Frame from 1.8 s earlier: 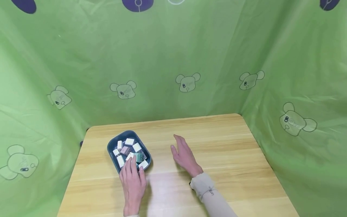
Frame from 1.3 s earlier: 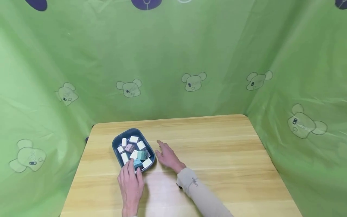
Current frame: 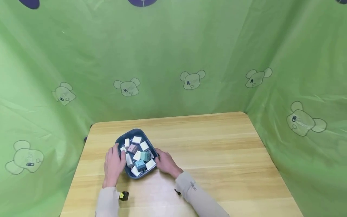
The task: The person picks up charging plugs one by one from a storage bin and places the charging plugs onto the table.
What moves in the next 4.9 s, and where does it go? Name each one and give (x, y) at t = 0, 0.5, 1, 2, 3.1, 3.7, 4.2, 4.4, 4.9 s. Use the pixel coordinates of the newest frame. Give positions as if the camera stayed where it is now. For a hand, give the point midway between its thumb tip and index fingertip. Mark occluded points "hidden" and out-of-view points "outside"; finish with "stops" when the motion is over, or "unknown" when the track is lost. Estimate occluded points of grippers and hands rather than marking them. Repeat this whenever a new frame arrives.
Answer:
dark blue storage bin: (136, 154) (141, 155) (144, 157) stops
left hand: (130, 146) (130, 141) (136, 143) (140, 144) stops
right hand: (164, 152) (169, 155) (171, 158) (171, 160) (160, 162) (160, 161) stops

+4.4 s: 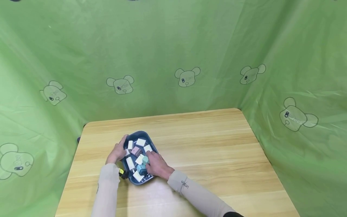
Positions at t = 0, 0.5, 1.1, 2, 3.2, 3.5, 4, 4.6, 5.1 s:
mint green charging plug: (145, 160) (146, 158) (146, 157) (151, 143) (164, 123) (166, 123) (170, 122) stops
right hand: (156, 159) (156, 157) (155, 156) (161, 142) (175, 123) (177, 123) (181, 121) (181, 123) (181, 125)

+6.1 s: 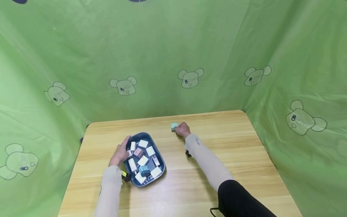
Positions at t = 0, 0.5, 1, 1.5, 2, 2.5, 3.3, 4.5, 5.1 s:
right hand: (187, 129) (187, 123) (185, 117) (167, 120) (152, 139) (149, 161) (151, 174) stops

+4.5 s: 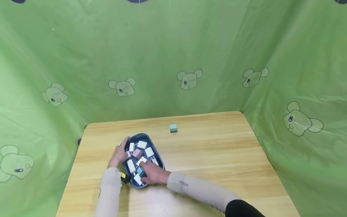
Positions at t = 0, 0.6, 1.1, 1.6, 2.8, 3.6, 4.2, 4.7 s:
light blue charging plug: (141, 172) (141, 172) (141, 170) (141, 165) (151, 142) (170, 125) (179, 124) (183, 126)
right hand: (150, 172) (149, 173) (149, 171) (149, 166) (160, 140) (179, 122) (189, 123) (192, 124)

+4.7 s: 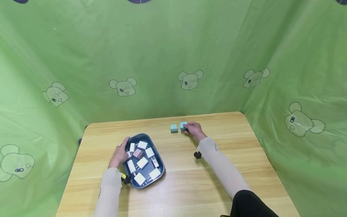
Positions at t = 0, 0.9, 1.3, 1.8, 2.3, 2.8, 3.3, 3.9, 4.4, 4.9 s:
right hand: (193, 125) (195, 127) (196, 126) (196, 127) (197, 126) (196, 119) (161, 136) (157, 165) (156, 171) (154, 168)

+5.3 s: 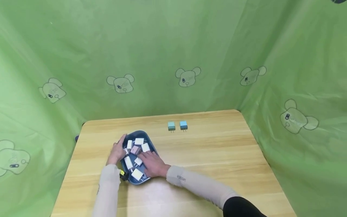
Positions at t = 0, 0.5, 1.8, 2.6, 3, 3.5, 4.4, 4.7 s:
white charging plug: (138, 162) (140, 165) (142, 157) (147, 150) (149, 149) (150, 149) (164, 134) (173, 128)
right hand: (151, 161) (150, 161) (149, 156) (152, 150) (155, 149) (156, 148) (173, 134) (182, 126)

